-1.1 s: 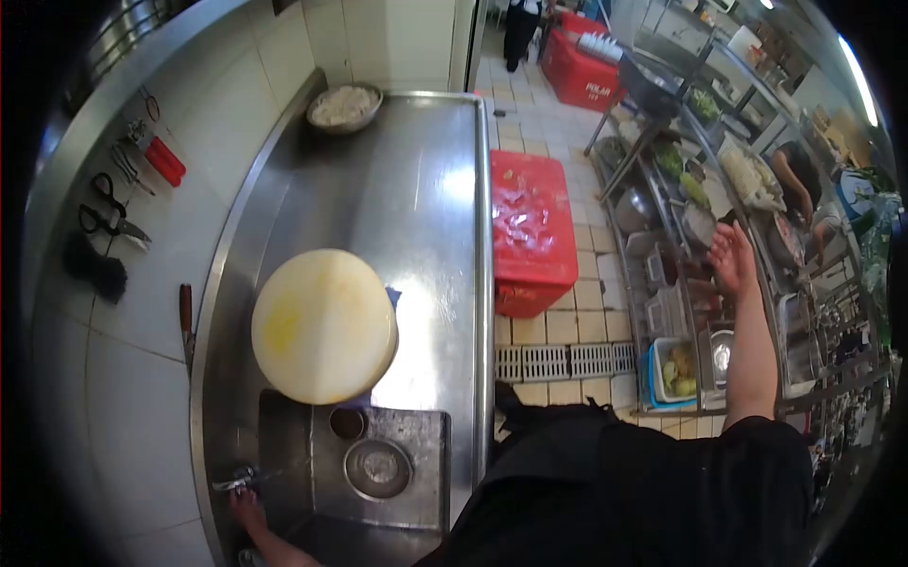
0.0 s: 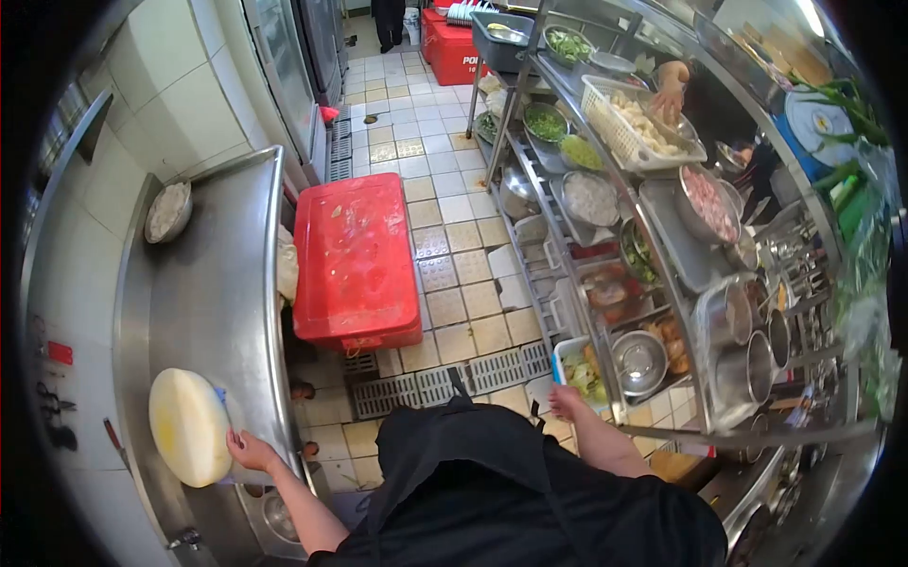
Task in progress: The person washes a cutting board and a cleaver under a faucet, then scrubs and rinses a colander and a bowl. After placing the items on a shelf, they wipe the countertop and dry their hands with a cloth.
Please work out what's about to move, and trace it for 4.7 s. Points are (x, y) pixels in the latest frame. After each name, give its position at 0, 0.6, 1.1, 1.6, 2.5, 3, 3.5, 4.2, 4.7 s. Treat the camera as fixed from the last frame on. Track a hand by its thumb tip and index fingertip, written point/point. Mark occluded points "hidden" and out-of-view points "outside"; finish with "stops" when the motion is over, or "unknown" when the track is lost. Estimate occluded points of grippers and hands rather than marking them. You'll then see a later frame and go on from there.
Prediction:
left hand: (239, 435)/(228, 430) (303, 266)/(297, 263) (450, 101)/(445, 99) (371, 176)/(367, 184) (388, 41)/(387, 43) (387, 54)/(385, 57) (449, 40)/(445, 41) (517, 37)/(515, 40) (575, 59)/(572, 59)
right hand: (553, 383)/(552, 391) (580, 314)/(577, 315) (552, 227)/(548, 228) (507, 147)/(506, 148) (439, 36)/(440, 41) (477, 52)/(477, 54) (517, 59)/(513, 61) (574, 65)/(572, 67) (588, 100)/(583, 98)

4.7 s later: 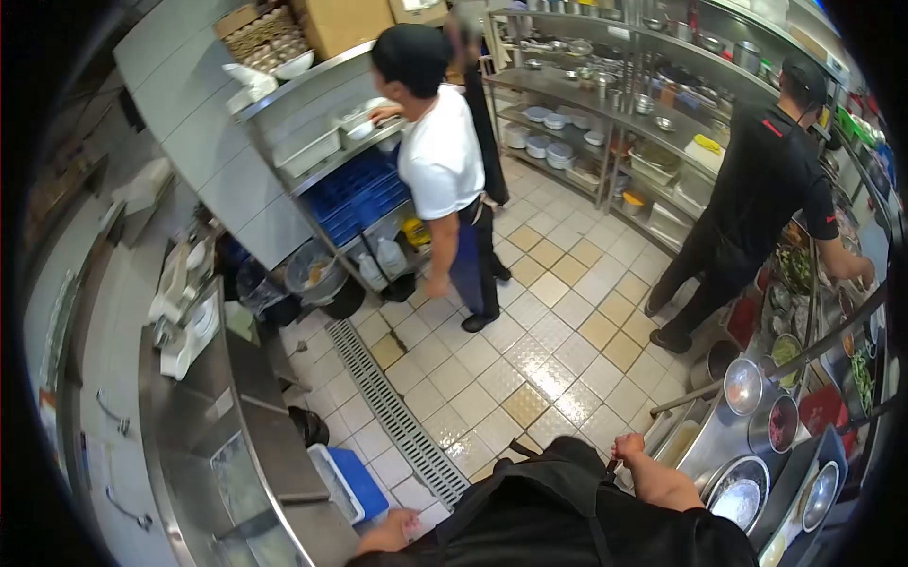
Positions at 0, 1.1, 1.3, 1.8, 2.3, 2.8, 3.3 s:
left hand: (417, 503)/(417, 508) (472, 288)/(473, 290) (484, 232)/(482, 237) (527, 111)/(527, 114) (482, 59)/(484, 62) (473, 17)/(482, 15) (474, 32)/(488, 30)
right hand: (613, 436)/(611, 445) (621, 173)/(620, 178) (632, 179)/(632, 184) (599, 124)/(597, 128) (496, 37)/(498, 36) (487, 30)/(485, 31) (494, 22)/(489, 24)

